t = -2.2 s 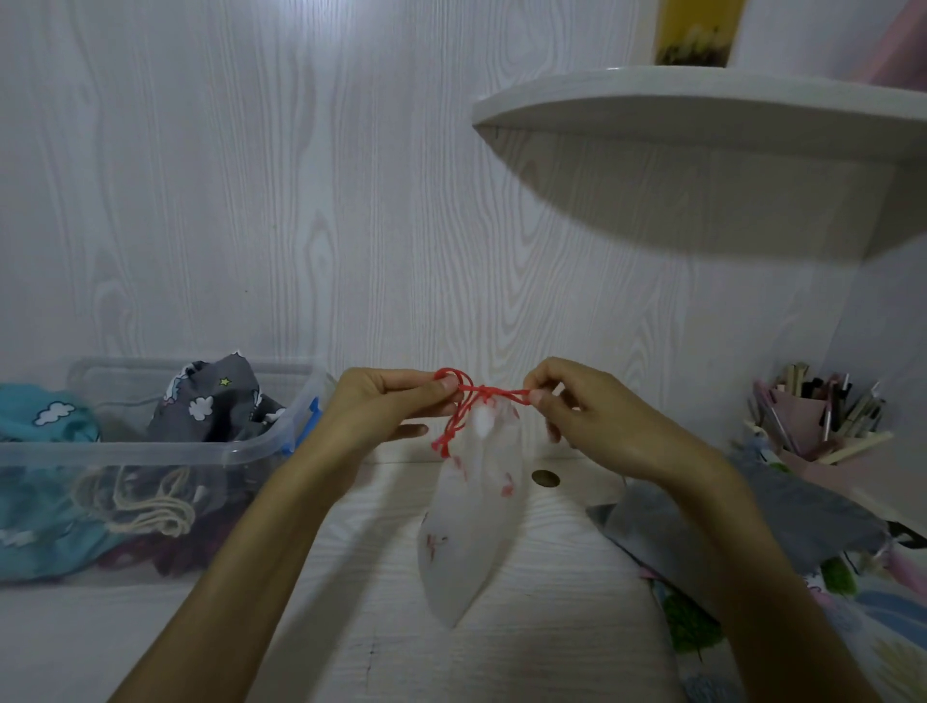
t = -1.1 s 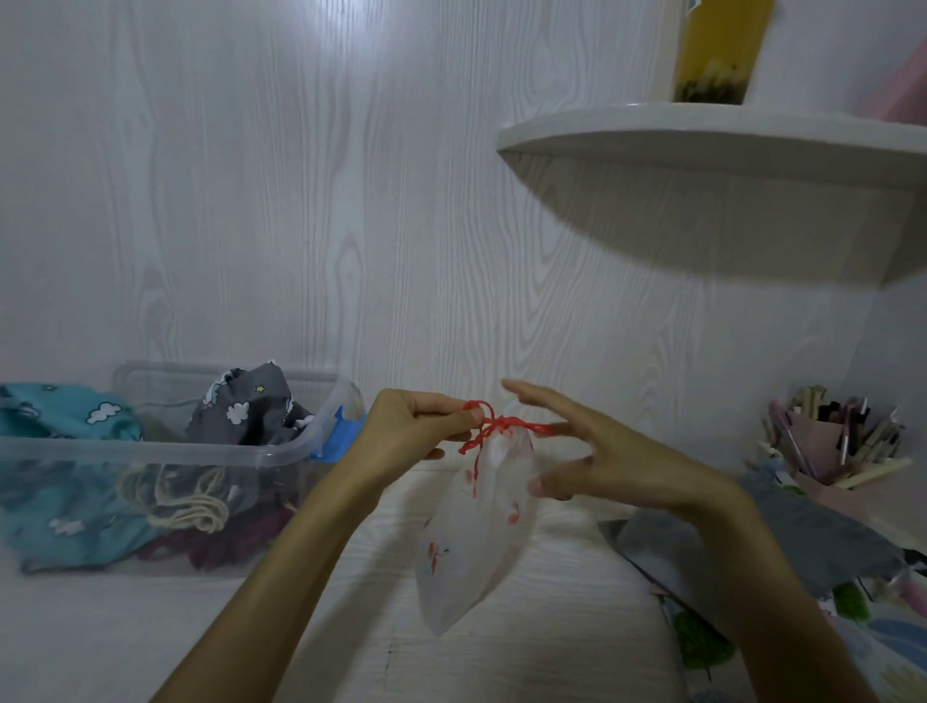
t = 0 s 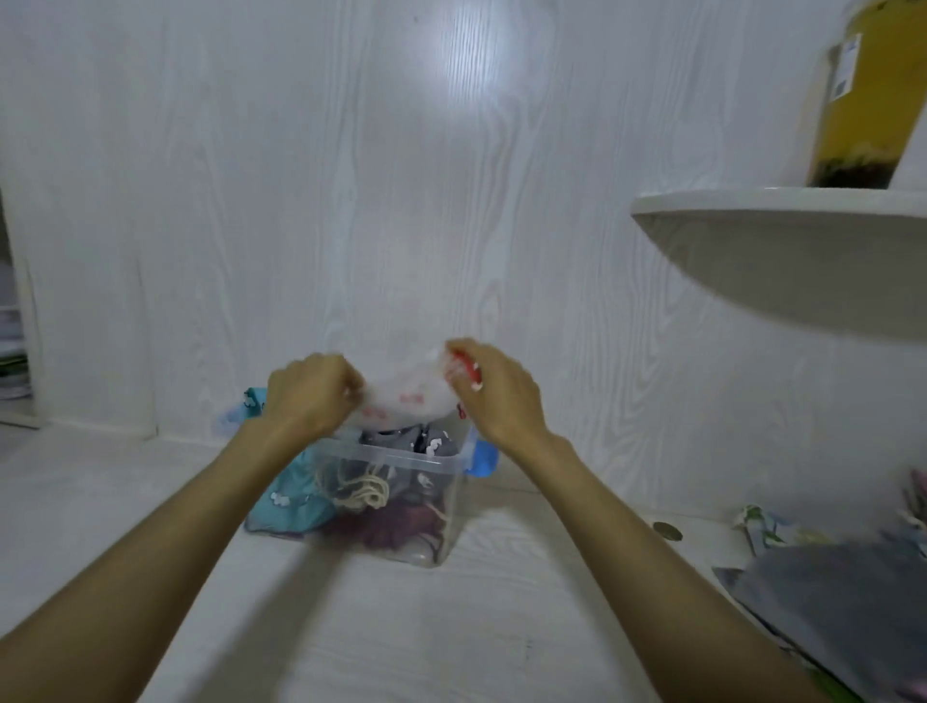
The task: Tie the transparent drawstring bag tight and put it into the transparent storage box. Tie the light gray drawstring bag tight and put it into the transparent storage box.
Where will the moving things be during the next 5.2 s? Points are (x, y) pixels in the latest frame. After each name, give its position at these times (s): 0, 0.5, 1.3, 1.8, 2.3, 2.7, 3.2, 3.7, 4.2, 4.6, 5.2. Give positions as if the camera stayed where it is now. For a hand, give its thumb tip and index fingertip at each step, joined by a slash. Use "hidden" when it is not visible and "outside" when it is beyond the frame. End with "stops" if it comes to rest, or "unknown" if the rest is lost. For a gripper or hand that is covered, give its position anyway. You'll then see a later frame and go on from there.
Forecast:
translucent bag with red drawstring: (407, 394) (406, 432) stops
light gray drawstring bag: (855, 609) (855, 609) (871, 606) (744, 542) (601, 618) (620, 579) (628, 586) (638, 550) (637, 564) (639, 562) (641, 579)
left hand: (360, 388)/(354, 406) (395, 407)/(385, 383) (791, 576)/(749, 604) (643, 460)/(642, 460) (571, 635)/(541, 561) (574, 536)/(584, 522) (564, 611)/(528, 651) (490, 504)/(503, 519) (507, 541)/(509, 581) (642, 636)/(603, 582) (613, 533)/(621, 503)
right hand: (454, 364)/(443, 344) (450, 407)/(441, 384) (875, 601)/(902, 604) (764, 538)/(765, 544) (635, 615)/(612, 569) (659, 602)/(662, 607) (670, 634)/(712, 675) (781, 513)/(793, 536) (759, 562)/(770, 583) (698, 638)/(695, 569) (616, 558)/(609, 553)

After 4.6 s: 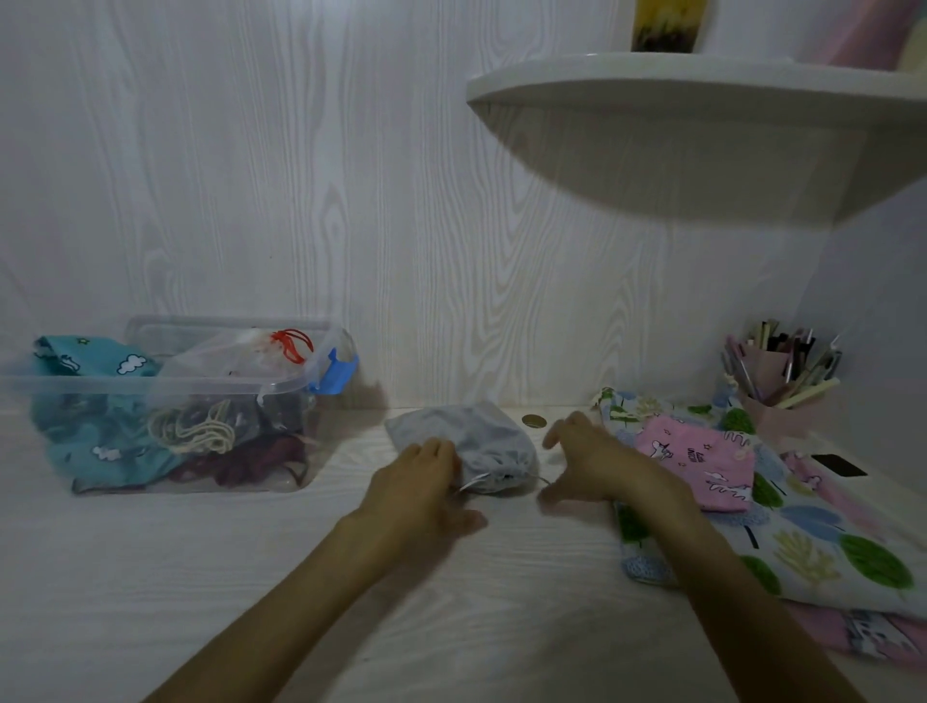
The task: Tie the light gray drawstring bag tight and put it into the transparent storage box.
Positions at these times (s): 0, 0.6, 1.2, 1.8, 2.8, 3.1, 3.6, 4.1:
light gray drawstring bag: (471, 444) (461, 459) (460, 440) (460, 430) (475, 488) (461, 476) (465, 450) (457, 441)
left hand: (487, 509)/(457, 471) (458, 425)/(468, 397) (494, 454)/(446, 486) (453, 357)/(472, 360) (494, 433)/(484, 463) (480, 406)/(475, 441) (478, 383)/(493, 409) (477, 391)/(480, 379)
right hand: (536, 500)/(542, 445) (463, 446)/(461, 444) (487, 435)/(485, 447) (503, 419)/(520, 439) (483, 387)/(482, 383) (492, 448)/(482, 450) (501, 380)/(505, 389) (506, 353)/(494, 360)

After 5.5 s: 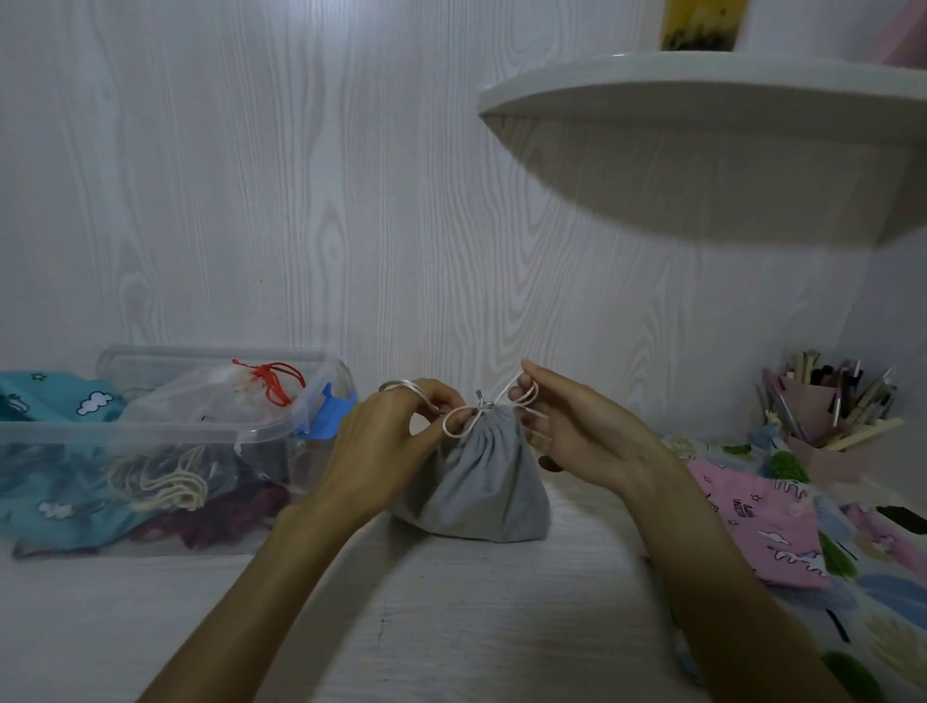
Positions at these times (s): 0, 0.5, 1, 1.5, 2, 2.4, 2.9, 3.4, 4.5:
light gray drawstring bag: (478, 486) (488, 483) (469, 501) (467, 506) (464, 559) (477, 595) (472, 541) (467, 532) (462, 530)
left hand: (467, 406)/(466, 409) (480, 405)/(483, 422) (465, 398)/(472, 404) (430, 391)/(448, 410) (494, 443)/(510, 459) (539, 493)/(558, 519) (484, 429)/(485, 471) (482, 424)/(491, 434) (456, 426)/(455, 409)
right hand: (513, 365)/(520, 384) (522, 352)/(526, 382) (527, 354)/(542, 385) (516, 398)/(531, 430) (526, 462)/(556, 486) (491, 403)/(503, 445) (498, 470)/(474, 440) (526, 421)/(525, 429) (461, 432)/(452, 454)

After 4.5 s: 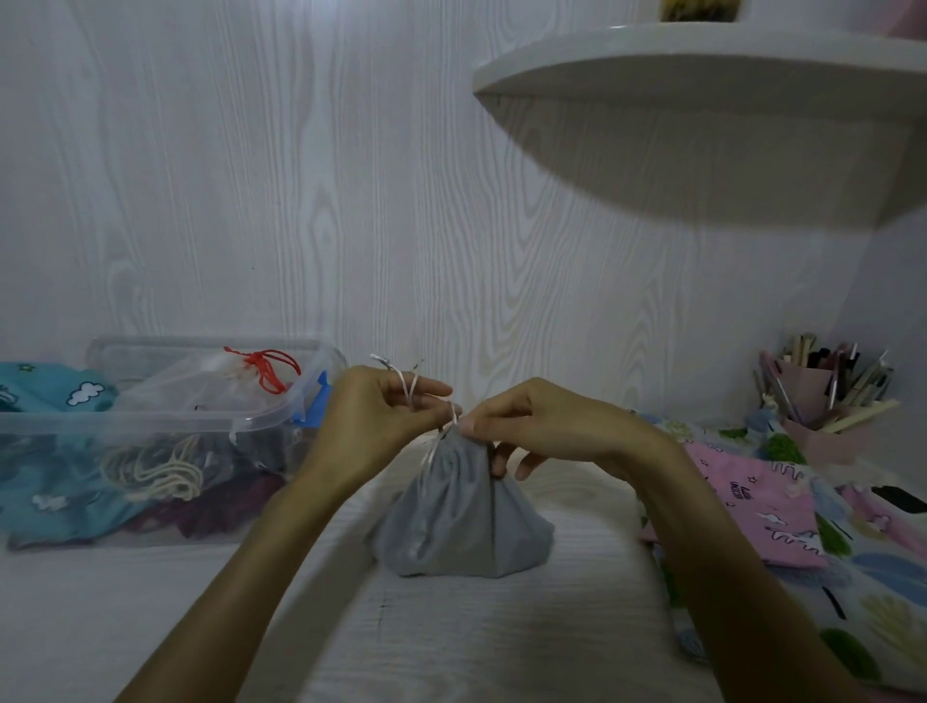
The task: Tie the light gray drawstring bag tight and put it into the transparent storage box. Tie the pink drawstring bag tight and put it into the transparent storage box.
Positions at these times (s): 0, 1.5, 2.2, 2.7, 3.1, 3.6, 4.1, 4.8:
light gray drawstring bag: (461, 515) (461, 549) (478, 561) (230, 275) (216, 391) (219, 383) stops
pink unicorn drawstring bag: (746, 502) (746, 502) (746, 502) (746, 502) (746, 502) (746, 502) (740, 507) (674, 455)
left hand: (453, 412)/(452, 394) (418, 478)/(432, 483) (432, 531)/(401, 537) (195, 244)/(144, 164) (203, 386)/(182, 419) (221, 308)/(231, 294) (670, 502)/(652, 522) (575, 393)/(598, 454)
right hand: (458, 417)/(449, 440) (474, 498)/(449, 419) (476, 538)/(492, 528) (283, 282)/(298, 232) (238, 381)/(247, 398) (337, 359)/(333, 351) (738, 512)/(762, 508) (662, 407)/(641, 376)

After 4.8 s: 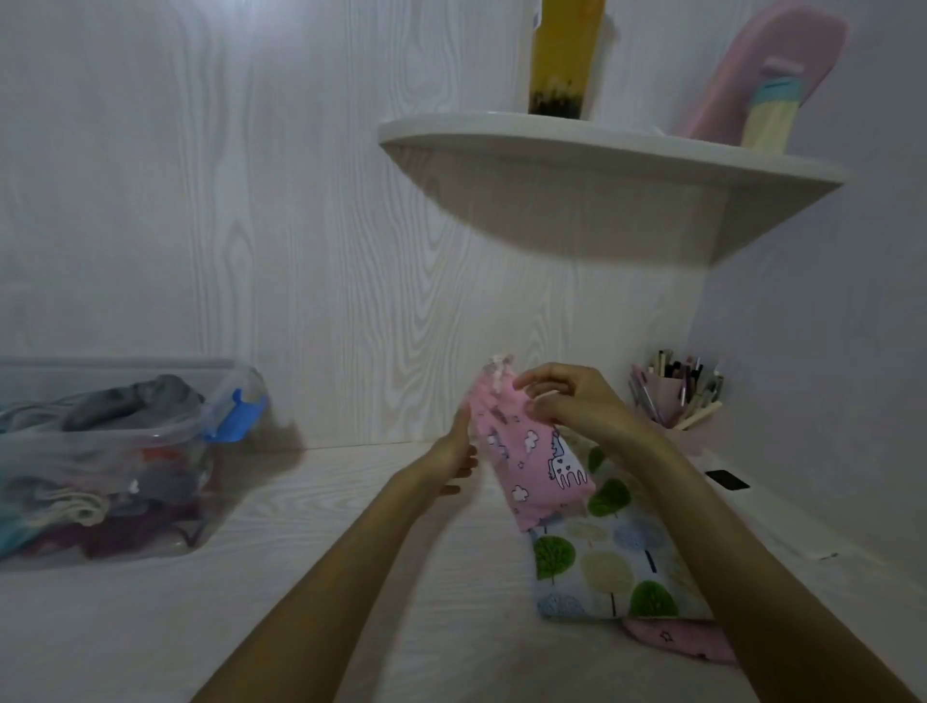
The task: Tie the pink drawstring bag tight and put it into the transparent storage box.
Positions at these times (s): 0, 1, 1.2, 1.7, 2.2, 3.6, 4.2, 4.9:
pink unicorn drawstring bag: (527, 449) (370, 422) (371, 429) (410, 440) (409, 448) (380, 483) (384, 472) (381, 458)
left hand: (465, 403)/(488, 455) (315, 353)/(353, 348) (292, 365)/(333, 359) (304, 371)/(345, 371) (375, 365)/(404, 381) (421, 409)/(425, 434) (400, 384)/(405, 405) (402, 389)/(406, 381)
right hand: (528, 412)/(511, 388) (418, 351)/(418, 394) (463, 357)/(443, 390) (487, 359)/(481, 373) (445, 347)/(447, 368) (433, 332)/(418, 322) (400, 380)/(391, 410) (411, 383)/(400, 389)

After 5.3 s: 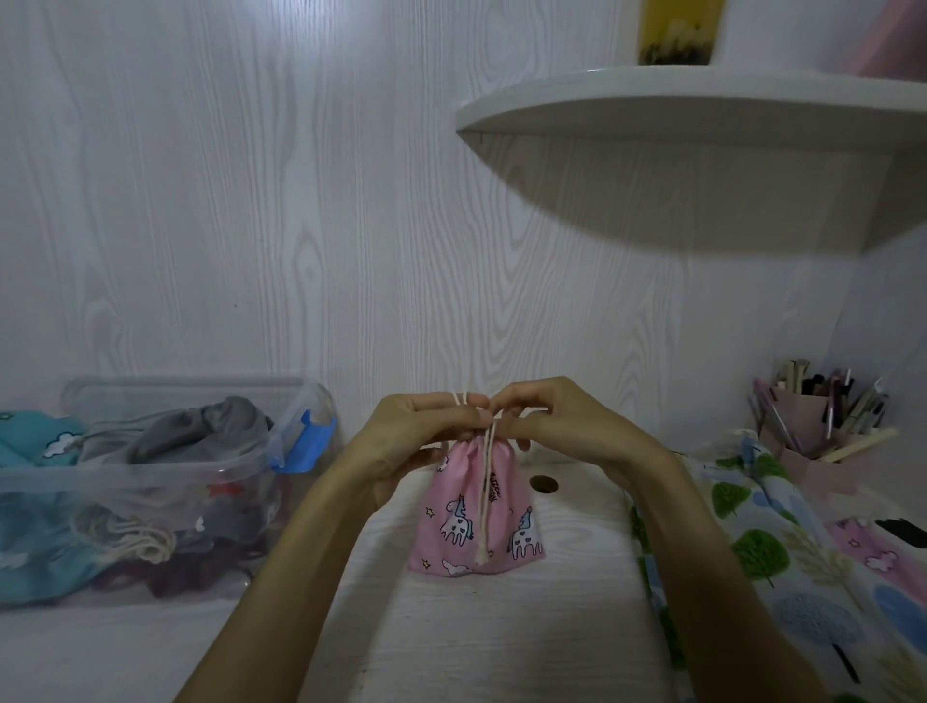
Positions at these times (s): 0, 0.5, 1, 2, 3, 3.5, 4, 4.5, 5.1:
pink unicorn drawstring bag: (477, 510) (481, 514) (480, 509) (460, 520) (505, 516) (494, 497) (487, 519) (488, 516) (473, 483)
left hand: (492, 421)/(493, 409) (487, 419)/(486, 403) (482, 391)/(478, 387) (467, 406)/(476, 400) (488, 428)/(487, 426) (438, 402)/(430, 434) (465, 409)/(467, 416) (490, 437)/(495, 433) (459, 384)/(470, 384)
right hand: (483, 426)/(474, 425) (486, 429)/(477, 437) (485, 408)/(470, 405) (507, 376)/(510, 397) (510, 345)/(485, 368) (543, 379)/(559, 391) (475, 419)/(484, 435) (479, 394)/(481, 413) (533, 376)/(537, 401)

